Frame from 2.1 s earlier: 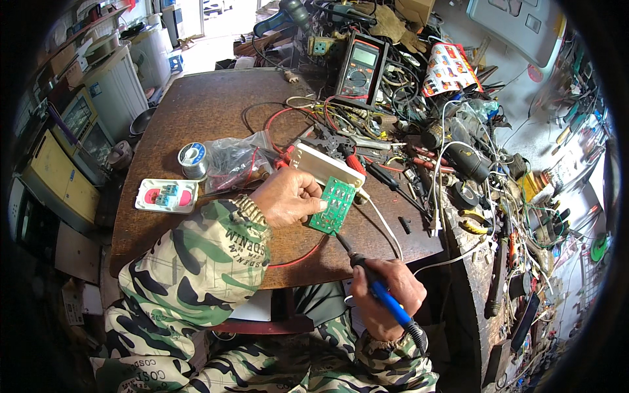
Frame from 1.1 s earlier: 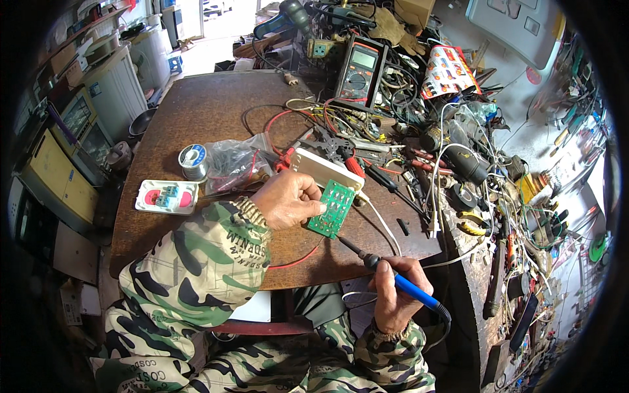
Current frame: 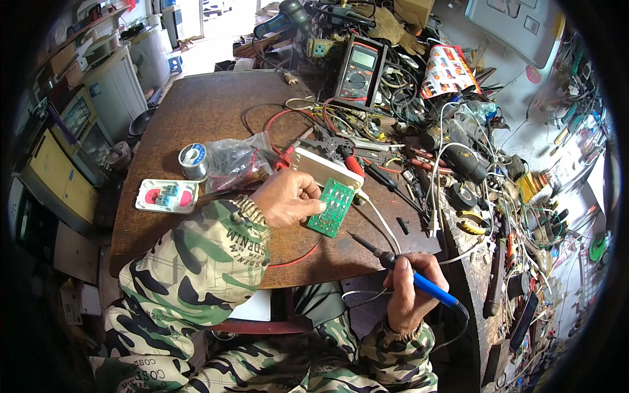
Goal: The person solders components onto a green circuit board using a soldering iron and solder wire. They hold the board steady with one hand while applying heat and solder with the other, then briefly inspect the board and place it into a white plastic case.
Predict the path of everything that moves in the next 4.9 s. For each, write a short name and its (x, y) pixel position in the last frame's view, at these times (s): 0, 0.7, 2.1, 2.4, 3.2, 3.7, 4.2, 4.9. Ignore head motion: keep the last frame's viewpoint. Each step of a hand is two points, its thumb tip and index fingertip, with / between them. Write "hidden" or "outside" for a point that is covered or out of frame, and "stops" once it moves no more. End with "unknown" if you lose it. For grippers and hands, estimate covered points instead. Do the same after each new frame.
blue-handled soldering iron: (413, 277) (396, 273) (395, 278) (389, 279) (378, 280) (382, 281) (378, 279) (374, 277)
right hand: (399, 261)/(400, 261) (389, 263)/(386, 261) (385, 267)/(386, 266) (381, 270)/(382, 267) (364, 272)/(368, 267) (368, 270)/(372, 267) (363, 270)/(370, 265) (360, 267)/(367, 261)

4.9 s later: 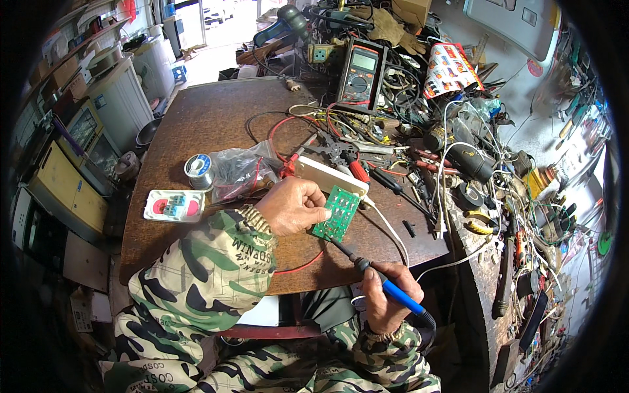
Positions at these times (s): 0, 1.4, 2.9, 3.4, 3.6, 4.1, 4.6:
blue-handled soldering iron: (381, 281) (386, 280) (370, 257) (395, 274) (392, 273) (376, 281) (382, 275)
right hand: (368, 271)/(375, 265) (370, 271)/(376, 265) (350, 243)/(358, 242) (379, 257)/(384, 260) (377, 257)/(382, 259) (356, 262)/(366, 259) (360, 254)/(372, 254)

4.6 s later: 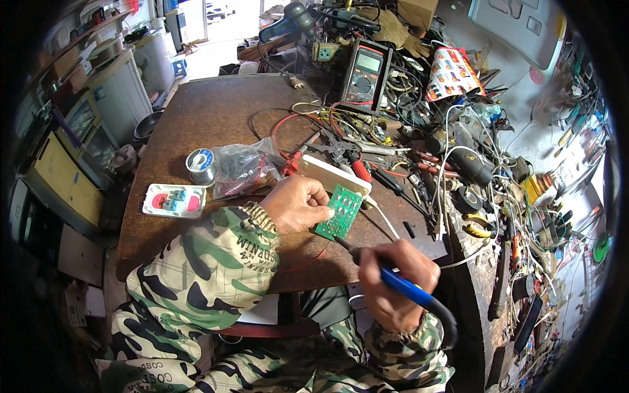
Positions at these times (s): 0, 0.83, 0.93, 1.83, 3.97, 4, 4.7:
green circuit board: (339, 213) hidden hidden (341, 214) (346, 201) (346, 199) (323, 166)
blue-handled soldering iron: (385, 274) (398, 279) (398, 278) (382, 256) (422, 249) (421, 248) (390, 220)
right hand: (363, 253)/(375, 253) (387, 263)/(387, 267) (387, 263)/(387, 267) (358, 240)/(373, 245) (417, 241)/(423, 231) (413, 241)/(421, 231) (374, 206)/(388, 189)

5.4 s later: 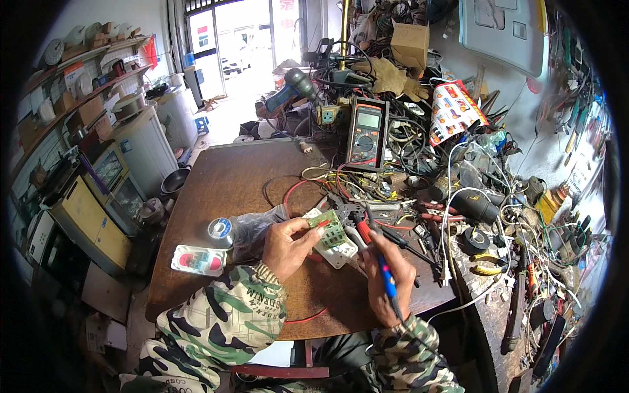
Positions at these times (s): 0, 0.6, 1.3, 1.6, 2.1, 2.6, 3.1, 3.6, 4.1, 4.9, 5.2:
green circuit board: (327, 228) (322, 219) (321, 226) (319, 229) (319, 231) (327, 267) (340, 273) (341, 279) (345, 281) (346, 279) (352, 280)
blue-handled soldering iron: (382, 262) (355, 226) (349, 229) (348, 230) (354, 235) (358, 293) (388, 354) (362, 355) (365, 355) (391, 339) (390, 342)
white plastic case with cord: (331, 241) (325, 241) (325, 240) (323, 241) (322, 240) (321, 244) (324, 245) (326, 253) stops
left hand: (321, 230)/(320, 233) (313, 230)/(308, 216) (306, 226)/(303, 221) (304, 226)/(299, 221) (306, 231)/(300, 226) (311, 265)/(314, 258) (324, 291)/(322, 275) (323, 291)/(320, 283) (327, 292)/(324, 285) (328, 291)/(325, 282) (335, 292)/(332, 284)
right hand: (365, 256)/(372, 235) (334, 231)/(340, 204) (328, 234)/(334, 208) (327, 233)/(333, 209) (333, 236)/(340, 211) (346, 280)/(343, 259) (375, 349)/(387, 331) (353, 347)/(361, 334) (355, 347)/(364, 334) (383, 332)/(382, 322) (382, 336)/(384, 325)

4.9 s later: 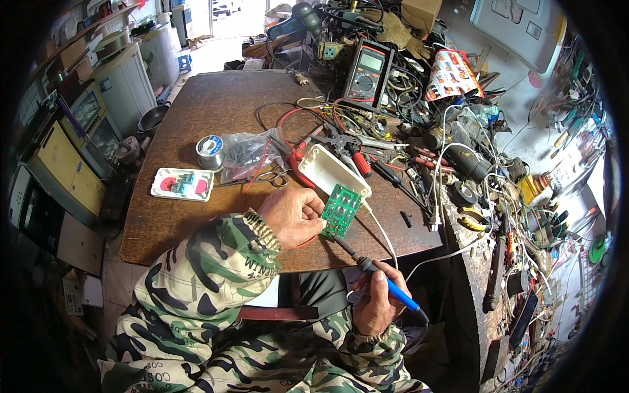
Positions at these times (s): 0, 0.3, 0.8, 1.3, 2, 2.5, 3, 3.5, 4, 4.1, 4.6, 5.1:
blue-handled soldering iron: (384, 280) (384, 283) (383, 280) (385, 280) (377, 282) (371, 271) (377, 281) (379, 280) (373, 281) (372, 280) (367, 273) (382, 281)
right hand: (378, 271)/(375, 262) (377, 276)/(377, 265) (365, 259)/(375, 254) (376, 263)/(376, 262) (361, 268)/(368, 260) (349, 257)/(363, 254) (358, 261)/(369, 258) (363, 264)/(373, 260) (358, 267)/(368, 261) (358, 266)/(366, 260) (346, 257)/(361, 246) (361, 263)/(375, 258)

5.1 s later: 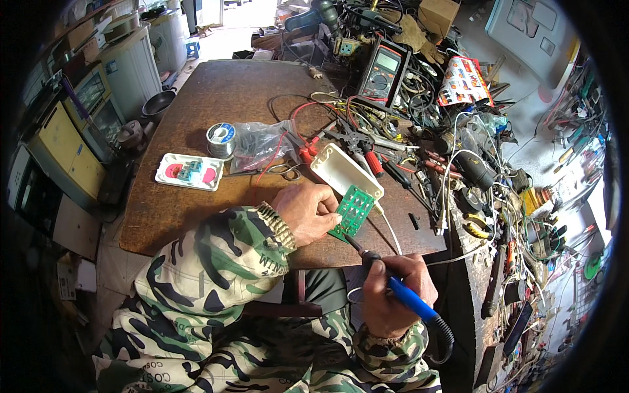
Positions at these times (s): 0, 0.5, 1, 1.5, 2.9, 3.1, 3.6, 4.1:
blue-handled soldering iron: (392, 282) (391, 283) (389, 278) (415, 286) (429, 220) stops
left hand: (335, 219)/(328, 214) (333, 218)/(326, 213) (335, 219)/(327, 214) (333, 219)/(326, 214) (331, 216)/(327, 209) (344, 232)/(331, 210) (341, 235)/(332, 205) (336, 236)/(329, 202)
right hand: (372, 262)/(386, 258) (374, 268)/(385, 265) (371, 263)/(382, 260) (400, 263)/(401, 260) (429, 208)/(420, 200) (431, 207)/(420, 199) (430, 208)/(421, 200) (431, 206)/(424, 194)

